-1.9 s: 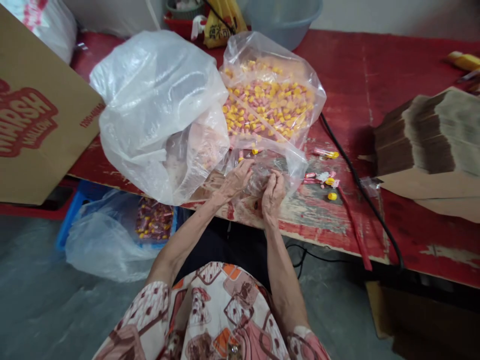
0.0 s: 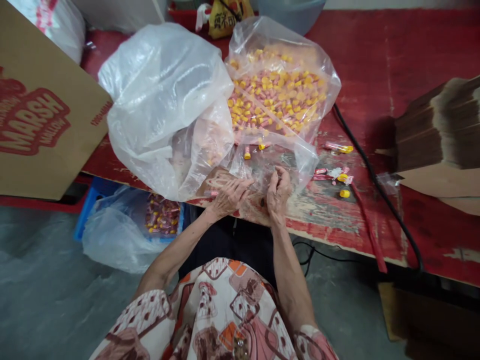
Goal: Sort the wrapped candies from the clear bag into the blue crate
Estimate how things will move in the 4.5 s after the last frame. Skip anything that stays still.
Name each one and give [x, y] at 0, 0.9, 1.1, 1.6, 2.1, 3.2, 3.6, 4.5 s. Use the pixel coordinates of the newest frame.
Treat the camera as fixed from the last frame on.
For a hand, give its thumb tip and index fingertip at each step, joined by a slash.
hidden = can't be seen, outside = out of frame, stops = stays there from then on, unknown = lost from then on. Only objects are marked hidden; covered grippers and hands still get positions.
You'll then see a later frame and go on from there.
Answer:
pink candy tube with yellow cap: hidden [234, 198] [228, 197] [200, 187] [220, 177] hidden hidden hidden
pink candy tube with yellow cap: hidden [214, 179] [214, 179] [214, 177] [234, 175] hidden hidden [244, 180]
left hand: [246, 189]/[253, 183] [237, 192]/[239, 190] [230, 190]/[234, 189] [208, 179]/[209, 175] [232, 171]/[229, 168] [251, 176]/[254, 179] [250, 181]/[257, 179] [245, 177]/[253, 169]

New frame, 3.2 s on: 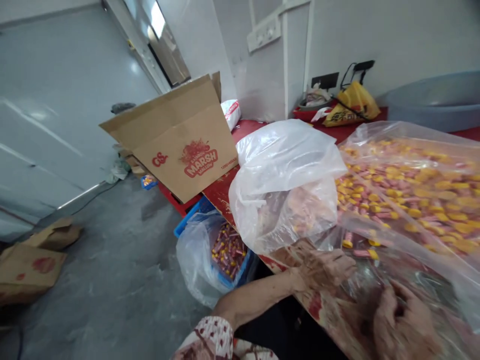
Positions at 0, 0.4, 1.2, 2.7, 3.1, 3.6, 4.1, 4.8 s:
pink candy tube with yellow cap: hidden hidden [338, 271] [334, 261] [332, 259] [324, 265] [318, 270] [324, 262]
pink candy tube with yellow cap: hidden hidden hidden hidden [404, 271] [402, 274] [385, 267] [369, 263]
left hand: [350, 271]/[351, 276] [346, 276]/[359, 280] [340, 267]/[356, 264] [340, 261]/[343, 262] [344, 257]/[344, 264] [348, 276]/[354, 279] [325, 263]/[333, 261] [329, 264]/[333, 248]

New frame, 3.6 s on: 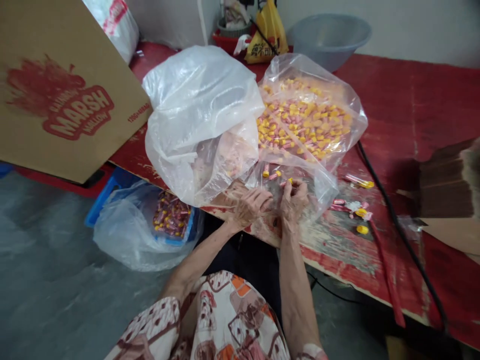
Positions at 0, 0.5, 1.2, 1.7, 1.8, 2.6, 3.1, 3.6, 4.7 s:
pink candy tube with yellow cap: [252, 195] [247, 201] [250, 193] [244, 195] [242, 195] [234, 197] [229, 195] [238, 198] [233, 199]
pink candy tube with yellow cap: [293, 183] [286, 182] [278, 183] [278, 182] [278, 181] [275, 183] stops
left hand: [266, 197]/[270, 197] [252, 194]/[257, 191] [255, 194]/[257, 181] [245, 196]/[246, 186] [243, 196]/[244, 190] [235, 196]/[237, 194] [239, 195]/[230, 191] [241, 193]/[240, 194] [237, 182]/[241, 178]
right hand: [290, 180]/[289, 183] [284, 180]/[281, 183] [281, 180]/[277, 184] stops

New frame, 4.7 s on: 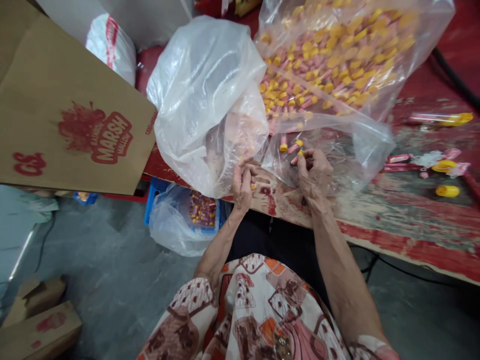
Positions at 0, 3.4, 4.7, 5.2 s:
pink candy tube with yellow cap: [297, 157] [304, 134] [268, 153] [275, 164]
left hand: [250, 166]/[255, 161] [285, 137]/[274, 136] [263, 144]/[253, 137] [274, 159]/[279, 150]
right hand: [301, 155]/[298, 160] [306, 134]/[296, 137] [282, 157]/[272, 157] [300, 131]/[300, 131]

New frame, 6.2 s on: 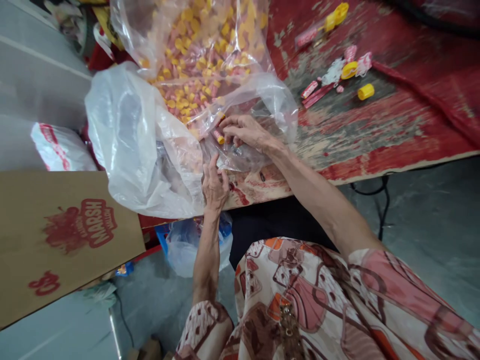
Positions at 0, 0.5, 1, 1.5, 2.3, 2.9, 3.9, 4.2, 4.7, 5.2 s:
right hand: [217, 132]/[218, 128] [222, 133]/[220, 129] [216, 121]/[232, 135] [234, 115]/[237, 120] [242, 124]/[250, 129] [243, 129]/[247, 133] [240, 132]/[243, 134] [241, 129]/[244, 134] [244, 136]/[242, 132] [235, 135]/[237, 132]

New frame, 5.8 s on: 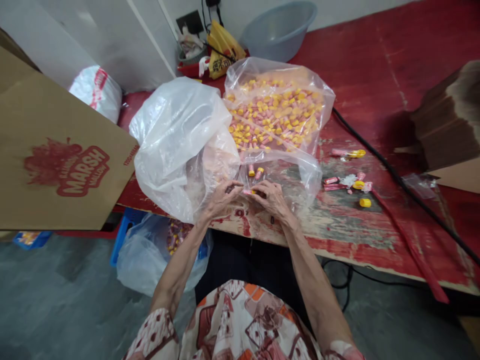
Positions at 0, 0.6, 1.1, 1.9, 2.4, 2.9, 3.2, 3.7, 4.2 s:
pink candy tube with yellow cap: [250, 192] hidden hidden [252, 186] [266, 193] hidden hidden hidden hidden
left hand: [242, 185]/[243, 187] [261, 188]/[258, 186] [273, 179]/[270, 177] [262, 157]/[262, 165] [265, 186]/[266, 188] [260, 195]/[273, 188] [253, 201]/[266, 187] [252, 200]/[265, 188] [241, 200]/[247, 192]
right hand: [248, 192]/[248, 192] [283, 177]/[277, 173] [291, 175]/[286, 170] [290, 175]/[285, 169] [288, 176]/[285, 169] [287, 177]/[282, 172] [286, 178]/[281, 173] [289, 180]/[282, 176] [284, 178]/[284, 175]

